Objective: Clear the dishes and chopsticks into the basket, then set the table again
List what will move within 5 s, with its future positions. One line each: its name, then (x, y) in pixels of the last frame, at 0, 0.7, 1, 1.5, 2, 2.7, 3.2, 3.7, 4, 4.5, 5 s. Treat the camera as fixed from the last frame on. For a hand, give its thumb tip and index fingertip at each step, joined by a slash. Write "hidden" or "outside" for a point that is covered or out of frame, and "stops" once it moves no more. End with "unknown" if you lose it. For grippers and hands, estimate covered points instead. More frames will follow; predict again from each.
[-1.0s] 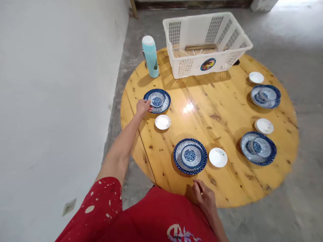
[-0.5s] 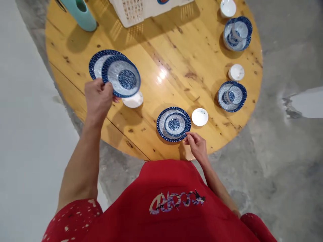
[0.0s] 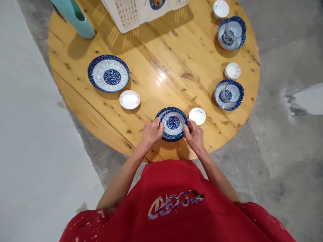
blue patterned bowl: (173, 124) (172, 124) (171, 123) (181, 139) (215, 158) (262, 161) (261, 112) (240, 89) (237, 89) (234, 91) (234, 91)
left hand: (162, 123)/(162, 126) (164, 122)/(161, 116) (166, 123)/(164, 124) (174, 136)/(174, 132) (211, 157)/(208, 153) (265, 160)/(257, 158) (255, 112)/(247, 112) (237, 91)/(228, 91) (233, 92)/(222, 88) (231, 93)/(220, 90) (233, 90)/(226, 91)
right hand: (184, 125)/(184, 121) (182, 124)/(183, 118) (181, 125)/(180, 123) (190, 143)/(187, 142) (225, 162)/(220, 155) (269, 164)/(259, 162) (272, 111)/(266, 114) (252, 86)/(245, 87) (246, 86)/(239, 81) (243, 87)/(236, 80) (242, 89)/(235, 90)

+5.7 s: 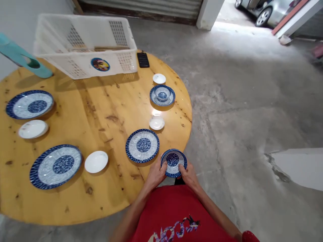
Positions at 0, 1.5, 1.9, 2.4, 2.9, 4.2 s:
blue patterned bowl: (174, 163) (194, 97) (171, 85) (161, 88) (161, 91) (175, 91)
left hand: (166, 162)/(165, 155) (188, 98)/(184, 100) (166, 89)/(164, 93) (159, 91)/(154, 94) (158, 92)/(151, 95) (174, 91)/(167, 97)
right hand: (180, 164)/(177, 161) (198, 96)/(197, 99) (176, 84)/(175, 85) (167, 83)/(160, 82) (165, 86)/(160, 84) (179, 86)/(168, 87)

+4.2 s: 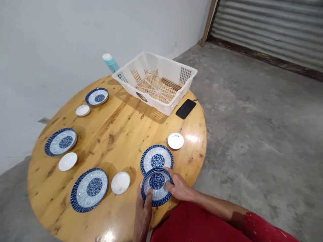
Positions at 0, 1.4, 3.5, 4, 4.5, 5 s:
blue patterned bowl: (157, 186) (227, 186) (155, 77) (136, 79) (131, 84) (131, 83)
left hand: (151, 189)/(148, 179) (224, 188)/(212, 177) (153, 80)/(151, 82) (136, 82)/(135, 85) (133, 86)/(131, 90) (133, 84)/(132, 88)
right hand: (168, 185)/(162, 170) (239, 189)/(227, 171) (161, 79)/(159, 79) (141, 80)/(140, 81) (137, 84)/(135, 85) (135, 84)/(136, 85)

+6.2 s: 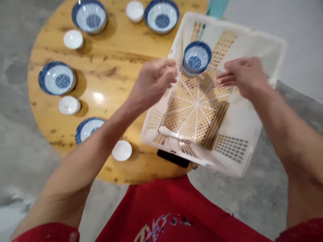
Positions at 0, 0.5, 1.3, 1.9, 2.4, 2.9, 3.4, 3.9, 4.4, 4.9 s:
left hand: (172, 73)/(177, 73) (78, 168)/(87, 161) (61, 217)/(77, 205) (57, 222)/(72, 209) (22, 210)/(38, 200) outside outside outside outside outside

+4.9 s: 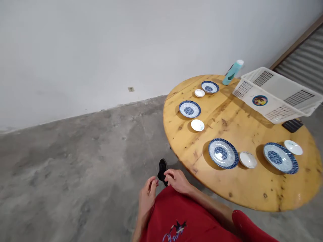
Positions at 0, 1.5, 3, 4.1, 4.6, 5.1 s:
blue patterned plate: (210, 87) (210, 87) (207, 88) (190, 100) (187, 109) (188, 110)
left hand: (154, 181)/(155, 179) (148, 97)/(149, 103) (202, 81)/(199, 82) (189, 89)/(186, 90) (187, 98)/(184, 97) (189, 99)/(185, 98)
right hand: (167, 177)/(162, 177) (152, 108)/(151, 108) (174, 91)/(173, 96) unknown

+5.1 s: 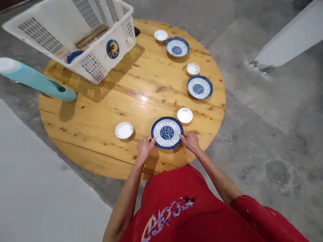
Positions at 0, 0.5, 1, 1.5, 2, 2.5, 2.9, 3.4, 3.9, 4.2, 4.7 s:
blue patterned plate: (167, 132) (169, 132) (174, 133) (191, 149) (207, 168) (226, 168) (271, 145) (283, 118) (249, 81) (233, 72) (218, 65)
left hand: (155, 137)/(153, 144) (156, 137)/(152, 143) (157, 136)/(153, 142) (166, 157)/(165, 164) (178, 160)/(175, 166) (193, 156)/(189, 160) (231, 140)/(226, 146) (244, 123)/(240, 130) (225, 96)/(224, 102) (213, 90)/(213, 95) (199, 89)/(202, 92)
right hand: (181, 135)/(183, 140) (181, 134)/(183, 137) (181, 136)/(181, 139) (190, 149)/(191, 151) (208, 165)/(205, 167) (221, 167)/(219, 171) (254, 150)/(248, 152) (265, 125)/(259, 129) (245, 91)/(243, 95) (230, 82)/(230, 86) (214, 75)/(217, 78)

